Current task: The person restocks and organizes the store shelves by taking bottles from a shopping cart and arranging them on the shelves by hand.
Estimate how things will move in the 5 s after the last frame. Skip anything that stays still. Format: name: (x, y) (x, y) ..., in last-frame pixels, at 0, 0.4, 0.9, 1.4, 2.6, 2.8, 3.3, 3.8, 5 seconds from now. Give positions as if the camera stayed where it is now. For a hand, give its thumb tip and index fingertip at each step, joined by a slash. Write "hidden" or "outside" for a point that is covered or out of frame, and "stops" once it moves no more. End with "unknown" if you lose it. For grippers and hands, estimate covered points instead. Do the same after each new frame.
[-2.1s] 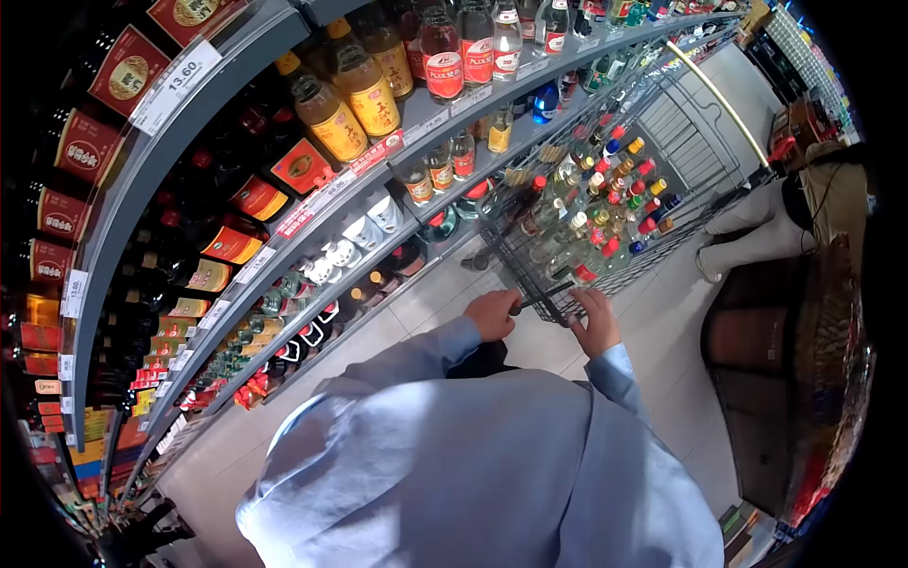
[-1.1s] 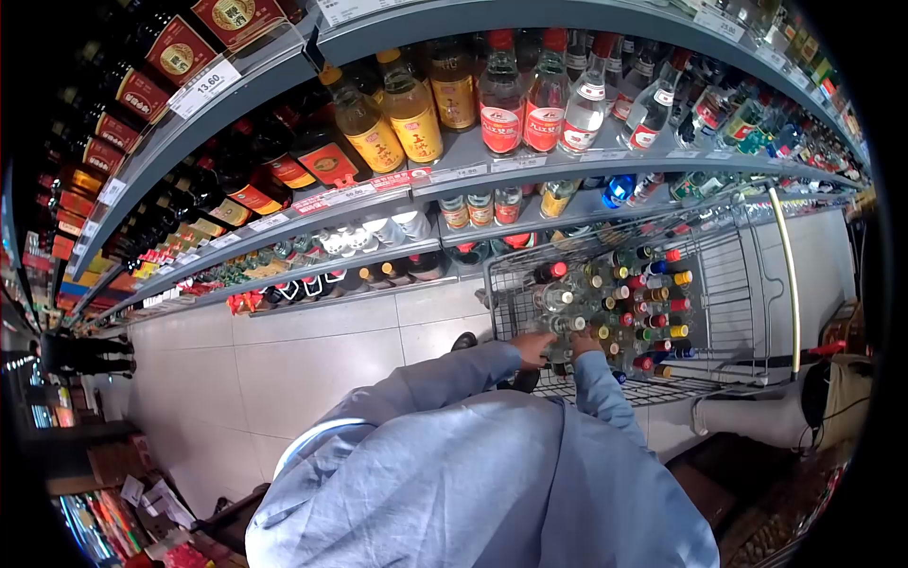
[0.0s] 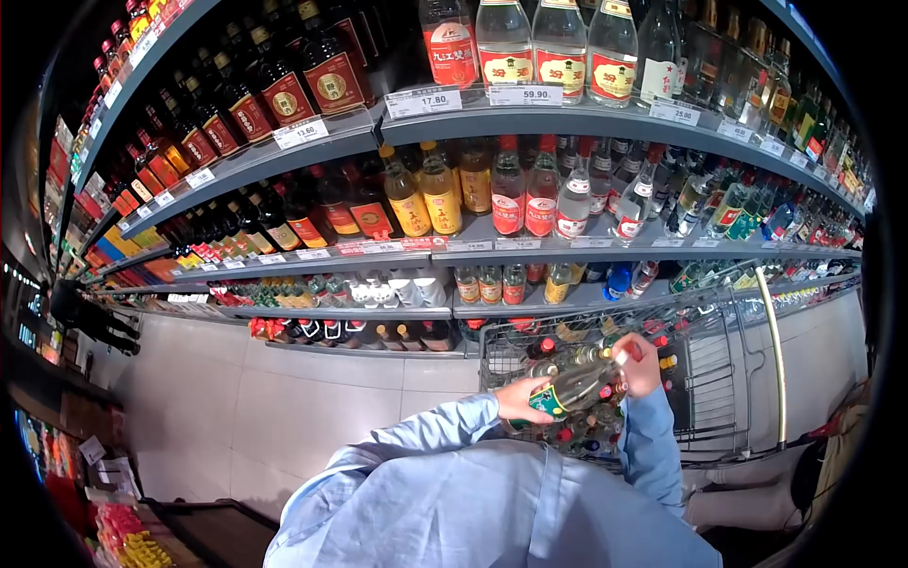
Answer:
clear bottle with green label and red cap: (567, 389) (566, 382) (562, 374) (531, 366) (540, 354) (539, 354) (553, 364) (564, 363) (566, 419)
left hand: (550, 420)/(559, 390) (558, 384)/(571, 379) (534, 410)/(560, 385) (492, 325)/(540, 368) (517, 318)/(547, 357) (514, 307)/(552, 353) (532, 321)/(562, 362) (545, 338)/(572, 357) (559, 436)/(556, 404)
right hand: (610, 352)/(615, 351) (616, 320)/(611, 323) (606, 312)/(599, 311) (576, 293)/(572, 290) (591, 295)/(589, 292) (593, 292)/(590, 293) (609, 301)/(608, 299) (620, 301)/(617, 300) (567, 411)/(570, 406)

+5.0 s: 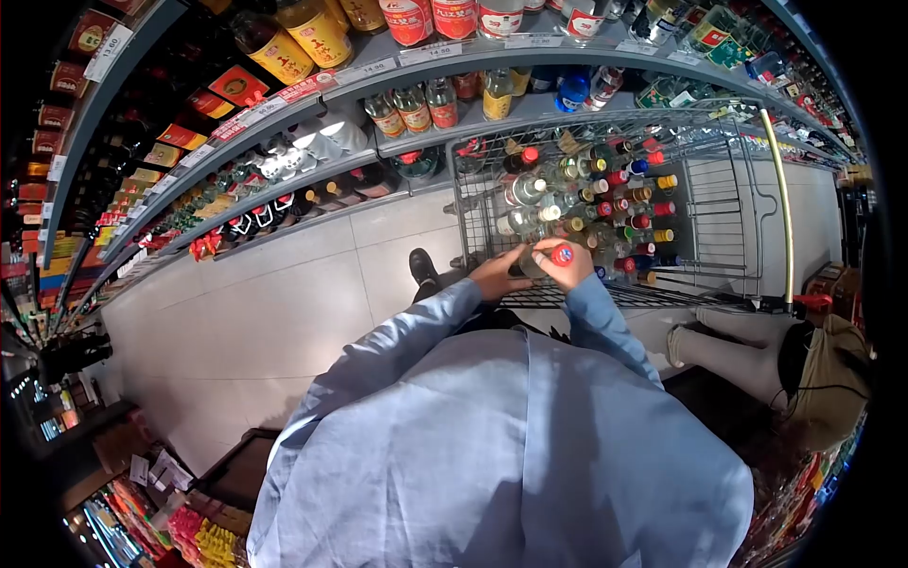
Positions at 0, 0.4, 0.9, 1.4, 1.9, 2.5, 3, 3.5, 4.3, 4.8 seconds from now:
clear bottle with green label and red cap: (536, 263) (539, 267) (529, 268) (529, 266) (524, 256) (515, 235) (491, 185) (500, 181) (500, 181) hidden
amber bottle with red-and-yellow label and red cap: (518, 160) (518, 160) (518, 160) (518, 160) (518, 160) (518, 160) (518, 160) (515, 158) (553, 145) (599, 192)
left hand: (531, 287)/(521, 244) (525, 302)/(522, 268) (516, 291)/(516, 268) (517, 284)/(518, 264) (506, 271)/(510, 252) (495, 254)/(495, 245) (492, 245)/(490, 236) (494, 231)/(489, 216) (487, 169)/(487, 162) (522, 218)/(522, 176)
right hand: (536, 256)/(539, 248) (536, 263)/(542, 253) (528, 275)/(530, 259) (537, 280)/(538, 260) (539, 264)/(537, 255) (521, 243)/(524, 236) (498, 191)/(497, 184) (514, 146)/(527, 141) (578, 129)/(586, 125) (704, 117)/(696, 113)

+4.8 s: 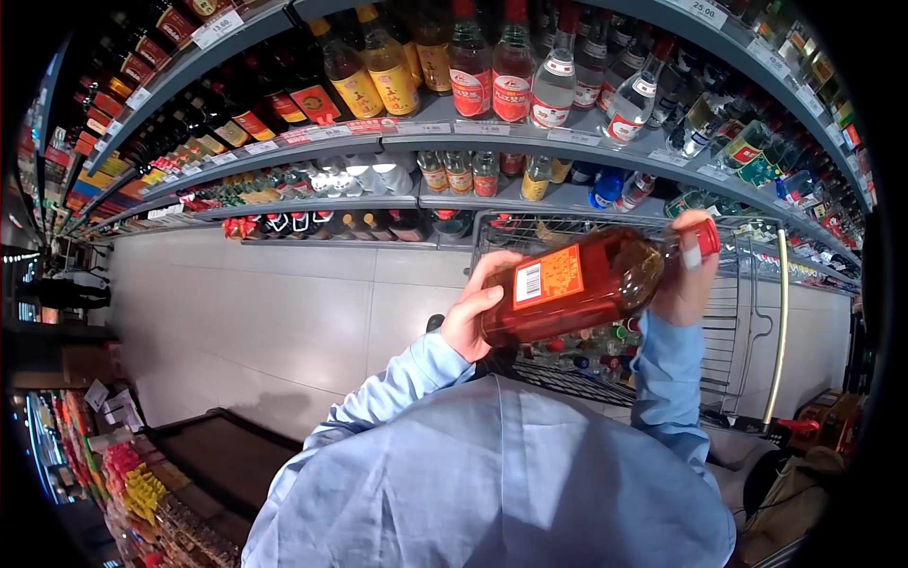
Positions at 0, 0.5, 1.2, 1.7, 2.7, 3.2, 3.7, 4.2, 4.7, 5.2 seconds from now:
amber bottle with red-and-yellow label and red cap: (582, 284) (399, 288) (172, 255) (165, 187) (184, 163) (229, 171) (263, 160) (252, 109) (265, 108) (268, 112)
left hand: (502, 288)/(515, 256) (341, 346)/(319, 260) (144, 297)/(187, 281) (136, 225)/(182, 204) (154, 179)/(184, 179) (201, 167)/(235, 160) (227, 179)/(241, 160) (246, 125)/(252, 122) (261, 127)/(264, 127) (254, 128)/(259, 128)
right hand: (679, 231)/(677, 227) (395, 247)/(393, 266) (112, 204)/(122, 208) (126, 133)/(131, 134) (151, 107)/(154, 112) (182, 130)/(186, 135) (251, 98)/(253, 108) (203, 102)/(209, 103) (220, 99)/(226, 101) (232, 95)/(242, 96)

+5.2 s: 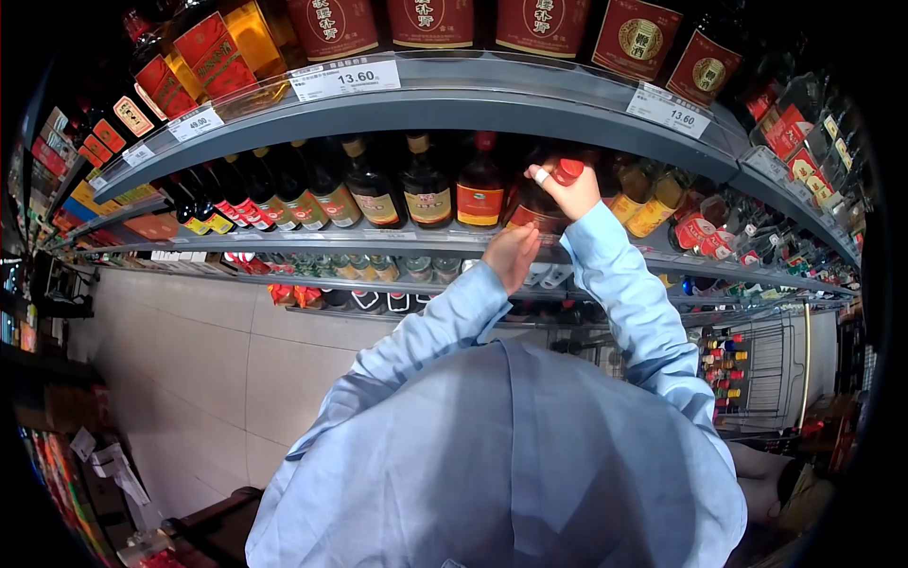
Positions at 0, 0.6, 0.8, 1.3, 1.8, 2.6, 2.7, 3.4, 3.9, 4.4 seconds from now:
left hand: (528, 223)/(529, 224) (522, 225)/(522, 226) (525, 222)/(530, 222) (523, 217)/(531, 217) (516, 225)/(520, 215) (526, 235)/(510, 207) (526, 235)/(512, 208) (534, 260)/(537, 243) (541, 239)/(541, 223) (548, 242)/(555, 228)
right hand: (531, 169)/(535, 174) (531, 155)/(562, 131) (533, 158)/(568, 135) (533, 165)/(567, 139) (533, 172)/(568, 145) (591, 213)/(619, 184) (590, 212)/(617, 184) (609, 243)/(618, 221) (614, 158)/(619, 138) (593, 159)/(601, 145)

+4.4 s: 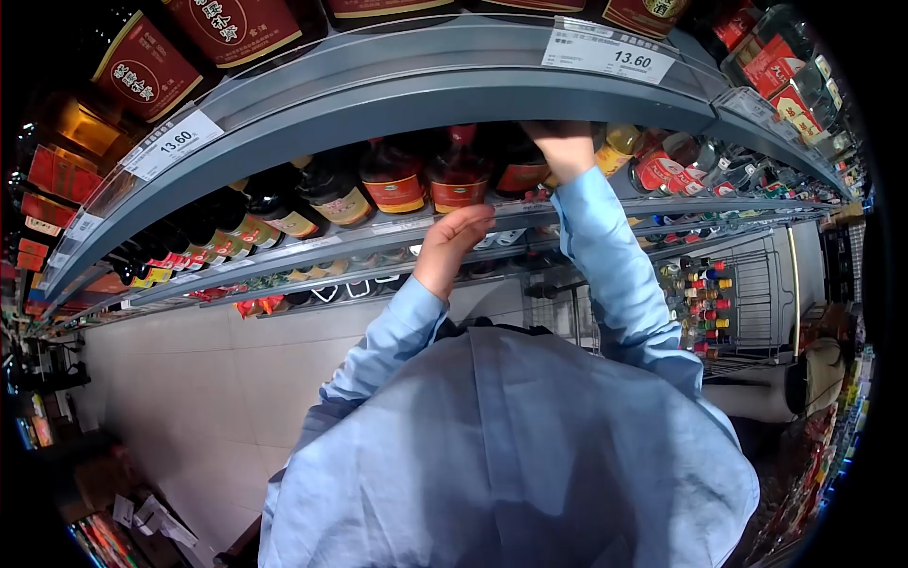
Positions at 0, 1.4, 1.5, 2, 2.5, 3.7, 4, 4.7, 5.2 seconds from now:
dark bottle with orange-red label and dark red cap: (522, 168) (541, 196) (538, 195) (539, 207) (542, 214) (540, 197) (539, 191) (539, 183) (534, 175)
left hand: (479, 228)/(486, 208) (547, 203)/(543, 174) (545, 203)/(541, 173) (536, 210)/(540, 179) (550, 213)/(536, 182) (545, 205)/(539, 175) (545, 206)/(535, 169) (541, 201)/(536, 164) (535, 201)/(525, 158)
right hand: (519, 118)/(528, 97) (511, 79)/(511, 67) (505, 79)/(506, 66) (486, 86)/(486, 71) (504, 77)/(505, 62) (525, 68)/(526, 50) (518, 71)/(520, 52) (560, 137)/(555, 105) (525, 157)/(541, 149)

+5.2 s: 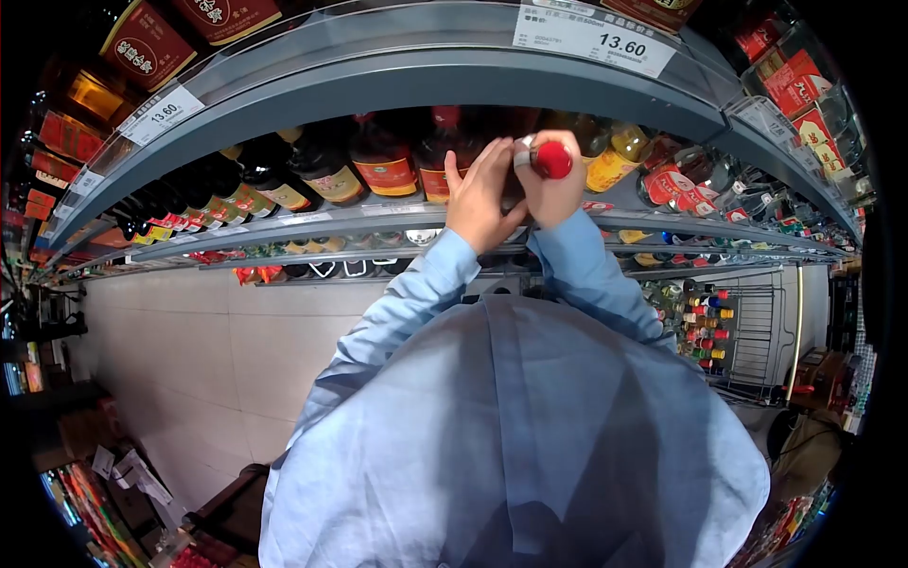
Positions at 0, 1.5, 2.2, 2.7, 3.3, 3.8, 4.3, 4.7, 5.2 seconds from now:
dark bottle with orange-red label and dark red cap: (525, 170) (521, 140) stops
left hand: (524, 197)/(516, 151) (470, 185)/(462, 184) (495, 193)/(493, 178) (505, 196)/(500, 175) (471, 190)/(469, 176) (505, 251)/(516, 225) (540, 295)/(542, 276) (566, 243)/(561, 203) (524, 232)/(523, 193)
right hand: (515, 150)/(533, 143) (469, 174)/(485, 145) (504, 161)/(508, 159) (508, 163)/(506, 156) (517, 211)/(516, 201) (538, 259)/(539, 244) (613, 344)/(601, 343) (647, 339)/(649, 322) (583, 230)/(594, 193)

